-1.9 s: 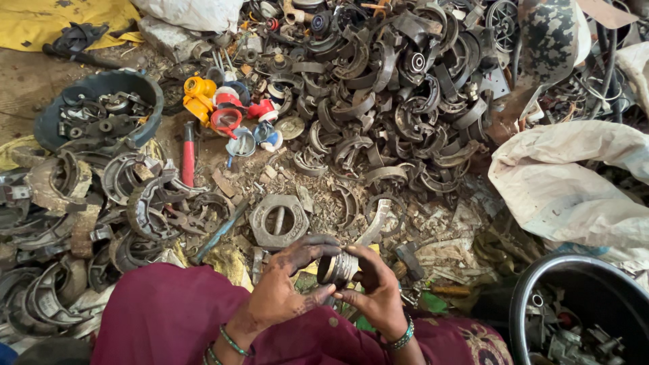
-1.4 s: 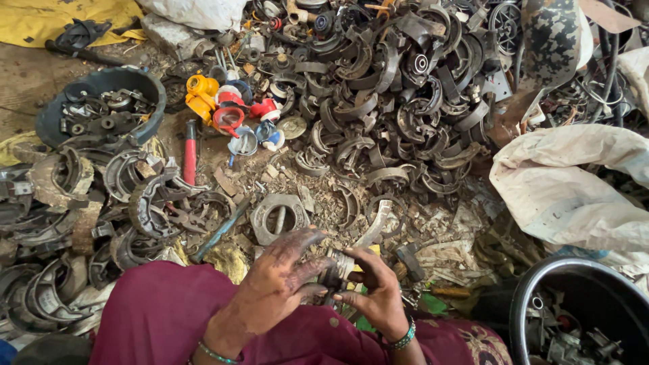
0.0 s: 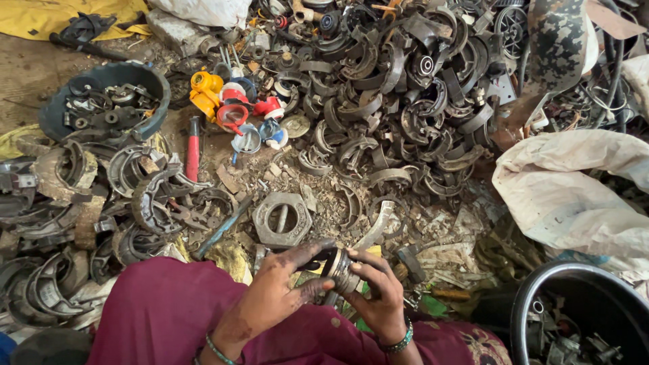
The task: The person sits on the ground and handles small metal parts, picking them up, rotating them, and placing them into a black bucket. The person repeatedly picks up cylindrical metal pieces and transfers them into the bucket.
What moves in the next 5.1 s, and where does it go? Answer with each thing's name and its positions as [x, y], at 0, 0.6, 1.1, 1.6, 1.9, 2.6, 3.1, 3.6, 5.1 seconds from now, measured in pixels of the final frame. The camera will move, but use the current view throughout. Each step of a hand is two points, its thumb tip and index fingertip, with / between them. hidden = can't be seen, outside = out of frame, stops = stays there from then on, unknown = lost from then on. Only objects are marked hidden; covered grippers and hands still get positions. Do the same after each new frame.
grooved cylindrical metal piston: [341, 271] [338, 274] [328, 262] [329, 253] [332, 206] [315, 233] [323, 225] [299, 236] [337, 251]
left hand: [333, 288]/[332, 243] [330, 283]/[329, 252] [313, 264]/[320, 248] [289, 226]/[288, 223] [278, 216]/[278, 214] [276, 215]/[276, 211] [277, 218]/[276, 215] [277, 217]/[277, 215] [309, 255]/[311, 215]
right hand: [339, 290]/[353, 265] [339, 288]/[345, 275] [322, 286]/[340, 245] [332, 241]/[330, 250] [323, 219]/[345, 195] [309, 246]/[323, 216] [307, 241]/[320, 214] [301, 251]/[307, 217] [355, 245]/[335, 247]

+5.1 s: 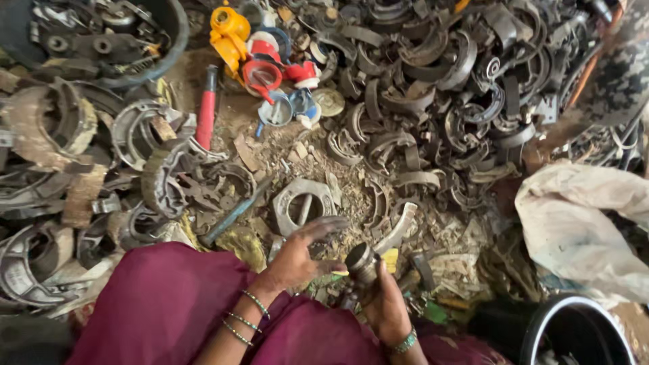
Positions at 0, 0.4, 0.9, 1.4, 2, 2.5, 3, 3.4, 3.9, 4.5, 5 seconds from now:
grooved cylindrical metal piston: [362, 263] [349, 268] [346, 265] [346, 267] [344, 268] [335, 262] [339, 262] [343, 262] stops
left hand: [346, 273]/[349, 226] [349, 293]/[357, 251] [345, 286]/[354, 244] [350, 286]/[351, 249] [351, 280]/[343, 248] [343, 259]/[326, 241] [346, 267]/[337, 238] [343, 272]/[340, 238] [346, 275]/[338, 245] [345, 276]/[341, 240] [346, 277]/[338, 248]
right hand: [384, 261]/[359, 257] [371, 259]/[344, 262] [370, 256]/[351, 259] [367, 258]/[350, 256] [365, 256]/[343, 258] [355, 263]/[346, 251] [362, 258]/[342, 262] [363, 258]/[340, 270] [365, 254]/[337, 270] [370, 257]/[350, 257] [370, 254]/[343, 260]

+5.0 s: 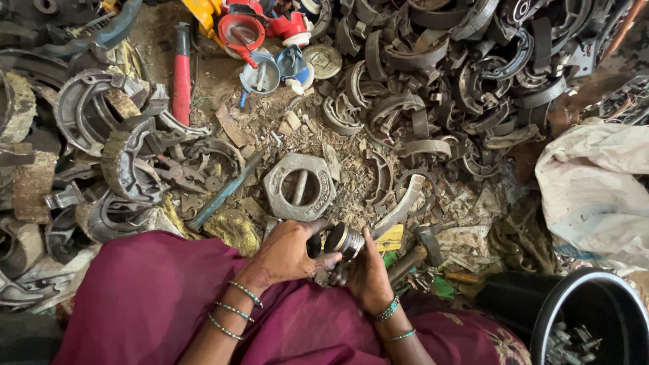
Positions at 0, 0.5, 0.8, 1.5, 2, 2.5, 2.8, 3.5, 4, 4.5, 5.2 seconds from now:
grooved cylindrical metal piston: [344, 242] [344, 242] [347, 240] [346, 248] [337, 243] [350, 236] [359, 219] [340, 210] [334, 217] [331, 216] [361, 236]
left hand: [340, 258]/[332, 227] [341, 255]/[327, 236] [341, 257]/[333, 231] [343, 269]/[349, 222] [337, 257]/[336, 221] [306, 210]/[305, 181] [262, 175]/[262, 166] [268, 174]/[268, 167] [271, 178]/[273, 170] [275, 179]/[276, 173] [328, 231]/[330, 200]
right hand: [368, 231]/[340, 237] [366, 233]/[345, 232] [371, 231]/[347, 231] [364, 228]/[337, 245] [362, 236]/[335, 240] [367, 226]/[348, 230] [352, 223]/[369, 204] [322, 225]/[354, 196] [321, 221]/[354, 190] [316, 225]/[344, 195] [384, 229]/[351, 236]

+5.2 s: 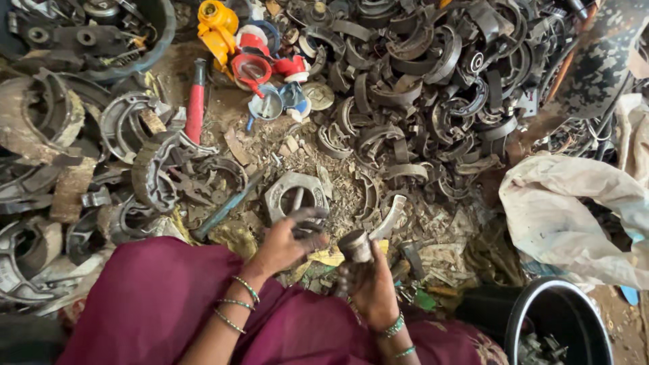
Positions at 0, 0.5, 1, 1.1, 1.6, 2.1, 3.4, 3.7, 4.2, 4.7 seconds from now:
grooved cylindrical metal piston: [356, 247] [345, 253] [344, 257] [345, 256] [340, 255] [332, 251] [337, 252] [340, 259] [331, 249] [336, 247]
left hand: [328, 242]/[328, 215] [342, 272]/[343, 233] [339, 271]/[342, 239] [338, 270]/[341, 240] [337, 268]/[337, 237] [333, 259]/[334, 238] [328, 260]/[331, 237] [334, 271]/[338, 247] [331, 253]/[314, 246] [332, 248]/[318, 244]
right hand: [376, 241]/[346, 248] [367, 244]/[335, 265] [366, 250]/[342, 255] [367, 250]/[342, 257] [361, 248]/[337, 259] [348, 253]/[335, 249] [359, 248]/[338, 254] [358, 249]/[334, 257] [344, 255]/[337, 242] [354, 253]/[337, 252]

